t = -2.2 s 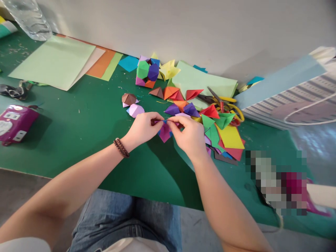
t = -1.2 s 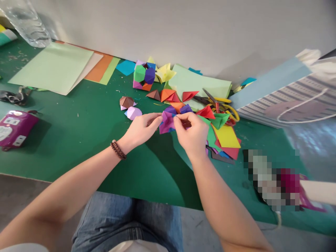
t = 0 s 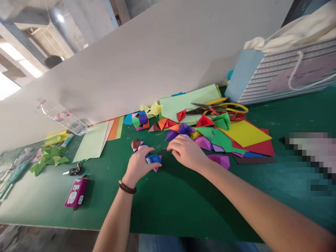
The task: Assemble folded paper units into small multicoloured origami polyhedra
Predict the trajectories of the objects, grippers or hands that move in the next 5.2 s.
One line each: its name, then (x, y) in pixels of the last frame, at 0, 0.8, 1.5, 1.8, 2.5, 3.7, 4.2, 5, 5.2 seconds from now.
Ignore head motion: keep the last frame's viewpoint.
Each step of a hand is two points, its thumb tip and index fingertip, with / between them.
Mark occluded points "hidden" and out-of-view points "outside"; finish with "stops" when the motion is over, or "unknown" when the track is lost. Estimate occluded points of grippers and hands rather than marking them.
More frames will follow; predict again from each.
blue and magenta origami piece: (154, 162) (150, 146) (150, 148) stops
green folded paper unit: (206, 132) (206, 132) (206, 132) (206, 132) (211, 124) (169, 146) (173, 144) (183, 144) (188, 146)
purple folded paper unit: (203, 143) (203, 143) (203, 143) (203, 143) (203, 143) (203, 143) (195, 145) (200, 136) (189, 133)
left hand: (158, 162)/(154, 150) (148, 147)/(149, 142) (202, 148)/(205, 141) (185, 145)/(189, 144) (186, 147)/(190, 143) (166, 142)/(164, 143) (168, 142)/(165, 142) (179, 143)/(177, 145) (183, 142)/(182, 144)
right hand: (174, 148)/(169, 153) (186, 143)/(188, 135) (222, 115)/(221, 113) (203, 131)/(204, 124) (206, 128)/(208, 120) (201, 143)/(200, 136) (199, 147)/(197, 139) (204, 136)/(203, 127) (194, 136)/(192, 131)

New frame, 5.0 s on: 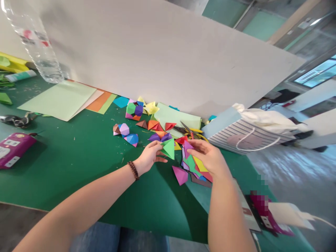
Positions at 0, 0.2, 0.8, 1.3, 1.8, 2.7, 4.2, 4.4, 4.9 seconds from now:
green folded paper unit: (169, 148) (173, 151) (166, 146) (164, 144) (165, 147) (162, 144) (160, 146) stops
purple folded paper unit: (187, 148) (184, 141) (186, 144) (174, 148) (173, 150) (179, 145) (169, 148) stops
left hand: (165, 146)/(161, 147) (169, 146)/(166, 148) (161, 146)/(158, 145) (168, 151)/(170, 143) (174, 154)/(173, 143) (165, 146)/(164, 141) (165, 150)/(164, 148) (163, 148)/(162, 148) (166, 150)/(165, 142)
right hand: (185, 150)/(185, 142) (180, 146)/(177, 141) (185, 143)/(184, 139) (171, 147)/(173, 145) (171, 151)/(173, 149) (182, 141)/(178, 141) (168, 144)/(171, 142) (166, 145)/(169, 144) (169, 146)/(171, 145)

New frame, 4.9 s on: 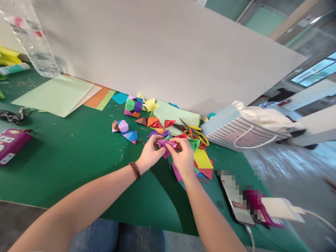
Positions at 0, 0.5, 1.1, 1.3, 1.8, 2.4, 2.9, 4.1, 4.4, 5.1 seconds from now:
left hand: (165, 147)/(165, 139) (165, 141)/(163, 140) (164, 146)/(161, 139) (165, 147)/(167, 135) (165, 145)/(170, 137) (162, 152)/(168, 139) (164, 151)/(169, 143) (161, 146)/(165, 145) (162, 145)/(165, 144) (162, 141)/(164, 137)
right hand: (168, 144)/(171, 143) (174, 140)/(177, 139) (172, 141)/(176, 132) (173, 142)/(176, 134) (175, 142)/(174, 134) (169, 145)/(167, 138) (167, 146)/(164, 142) (165, 146)/(168, 146) (165, 146)/(167, 147) (171, 143)/(173, 145)

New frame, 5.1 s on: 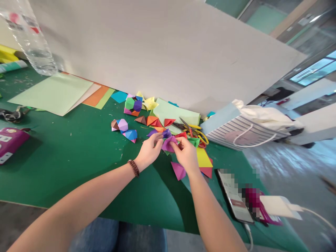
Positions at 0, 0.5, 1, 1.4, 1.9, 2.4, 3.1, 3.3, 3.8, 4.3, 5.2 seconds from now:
purple folded paper unit: (169, 144) (168, 144) (166, 145) (167, 146) (163, 145) (164, 144) (162, 145) (166, 143) (169, 144) (160, 157) (163, 145)
left hand: (162, 140)/(164, 136) (164, 143)/(164, 152) (164, 152)/(163, 155) (164, 147)/(166, 144) (158, 145)/(158, 146) (158, 145)/(158, 146) (159, 146)/(163, 143) (163, 143)/(166, 141) (160, 134)/(165, 138) (165, 136)/(158, 151) (161, 145)/(161, 145)
right hand: (170, 142)/(172, 143) (171, 142)/(171, 140) (168, 144)/(167, 142) (168, 146)/(165, 140) (167, 144)/(169, 150) (171, 141)/(168, 144) (169, 144)/(169, 142) (172, 142)/(171, 143) (176, 141)/(173, 140) (166, 150)/(162, 149) (168, 145)/(167, 140)

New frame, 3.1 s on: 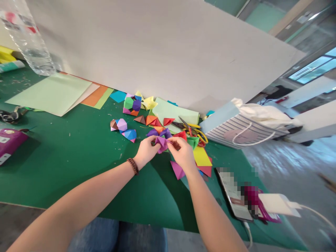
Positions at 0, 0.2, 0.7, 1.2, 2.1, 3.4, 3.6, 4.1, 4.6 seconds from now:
green folded paper unit: (160, 141) (160, 141) (160, 140) (163, 140) (168, 140) (168, 140) (168, 141) stops
purple folded paper unit: (162, 144) (165, 143) (168, 144) (159, 157) (162, 145) (163, 145) (163, 145) (162, 147) (165, 144)
left hand: (158, 145)/(162, 143) (162, 143)/(165, 141) (159, 133)/(164, 137) (164, 135)/(158, 150) (160, 144)/(160, 144) (164, 142)/(161, 143) (164, 142)/(164, 140) (160, 142)/(162, 143) (164, 138)/(168, 139)
right hand: (168, 143)/(168, 142) (171, 141)/(170, 142) (175, 140)/(172, 139) (165, 150)/(161, 148) (167, 145)/(167, 139) (169, 143)/(169, 136) (169, 144)/(167, 137) (166, 145)/(165, 139) (169, 143)/(168, 138)

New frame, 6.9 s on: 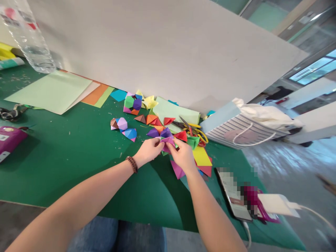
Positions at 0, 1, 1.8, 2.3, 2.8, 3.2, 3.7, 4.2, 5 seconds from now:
green folded paper unit: (164, 149) (162, 148) (164, 146) (167, 137) (163, 139) (162, 139) (165, 147) (167, 157) (170, 161)
purple folded paper unit: (167, 143) (163, 142) (161, 138) (162, 141) (161, 147) (160, 146) (164, 147) (164, 151) (167, 154)
left hand: (164, 144)/(162, 151) (160, 140)/(158, 143) (162, 139)/(161, 138) (162, 137)/(157, 141) (163, 141)/(161, 141) (162, 141)/(158, 141) (167, 143)/(163, 143) (162, 145)/(165, 147) (165, 149)/(169, 150)
right hand: (167, 143)/(167, 147) (164, 142)/(163, 141) (164, 140)/(171, 145) (164, 139)/(165, 141) (164, 144)/(167, 146) (163, 143)/(165, 145) (168, 141)/(164, 139) (171, 147)/(167, 147) (170, 150)/(173, 154)

